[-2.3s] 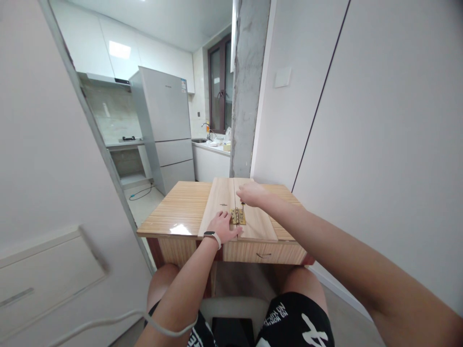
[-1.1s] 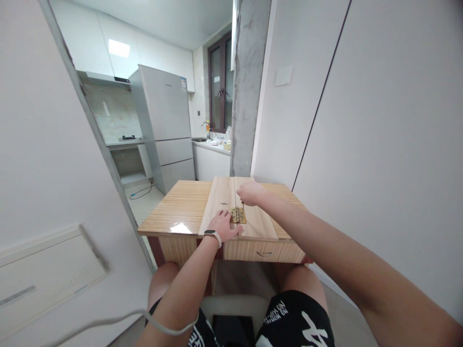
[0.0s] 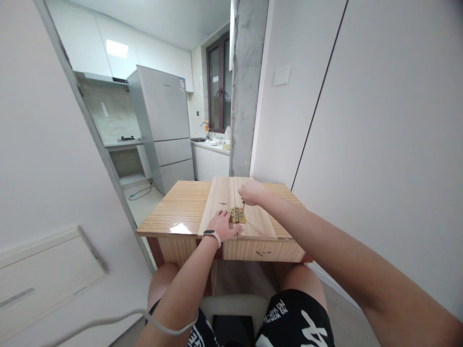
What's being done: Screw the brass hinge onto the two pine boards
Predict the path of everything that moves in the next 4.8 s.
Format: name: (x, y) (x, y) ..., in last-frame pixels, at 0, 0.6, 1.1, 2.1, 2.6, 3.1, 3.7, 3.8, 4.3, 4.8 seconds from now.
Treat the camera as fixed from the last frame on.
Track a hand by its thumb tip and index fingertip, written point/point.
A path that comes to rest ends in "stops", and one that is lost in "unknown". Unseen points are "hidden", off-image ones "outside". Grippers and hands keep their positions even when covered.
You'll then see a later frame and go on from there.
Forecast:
yellow and black screwdriver: (244, 202) (243, 202) (244, 203) (243, 198) (259, 206) stops
small metal screw: (224, 203) (224, 203) (224, 203) (224, 203) (224, 203) (224, 203) (226, 205) (226, 206) (224, 207) (233, 211)
left hand: (241, 226)/(234, 217) (241, 226)/(234, 216) (241, 226)/(234, 217) (242, 226)/(234, 217) (242, 226)/(234, 215) (225, 210)/(224, 204) (223, 206)/(224, 207) (223, 206)/(224, 208) (221, 204)/(223, 208) (230, 214)/(232, 214)
right hand: (244, 199)/(245, 197) (244, 200)/(242, 197) (243, 199)/(243, 197) (243, 195)/(243, 189) (261, 202)/(260, 202) (264, 208)/(261, 206) stops

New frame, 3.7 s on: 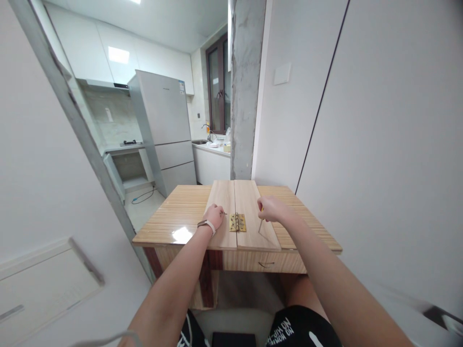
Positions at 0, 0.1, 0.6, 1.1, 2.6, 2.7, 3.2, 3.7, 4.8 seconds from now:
yellow and black screwdriver: (261, 218) (261, 217) (261, 219) (260, 219) (258, 214) (257, 213) (252, 215) (244, 208) (233, 202)
small metal screw: (225, 213) (225, 215) (222, 215) (231, 221) (233, 225) stops
left hand: (222, 214)/(224, 214) (222, 214)/(224, 216) (220, 212)/(222, 216) (229, 222)/(232, 223) (231, 228)/(234, 225) stops
right hand: (265, 217)/(261, 214) (264, 216)/(261, 214) (263, 216)/(260, 214) (262, 216)/(259, 214) (259, 216)/(255, 212) (258, 215)/(254, 212) (250, 213)/(251, 213) (242, 210)/(243, 208) (234, 208)/(229, 200)

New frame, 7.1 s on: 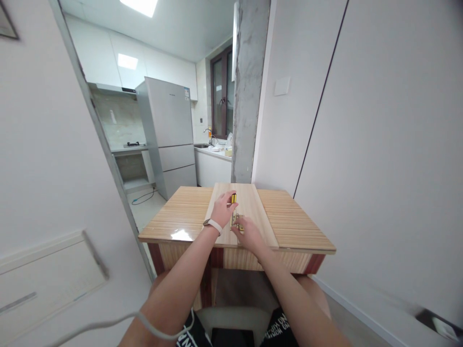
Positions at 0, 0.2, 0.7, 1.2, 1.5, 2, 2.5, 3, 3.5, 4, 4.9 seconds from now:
right hand: (234, 226)/(234, 225) (229, 239)/(229, 229) (231, 236)/(236, 219) stops

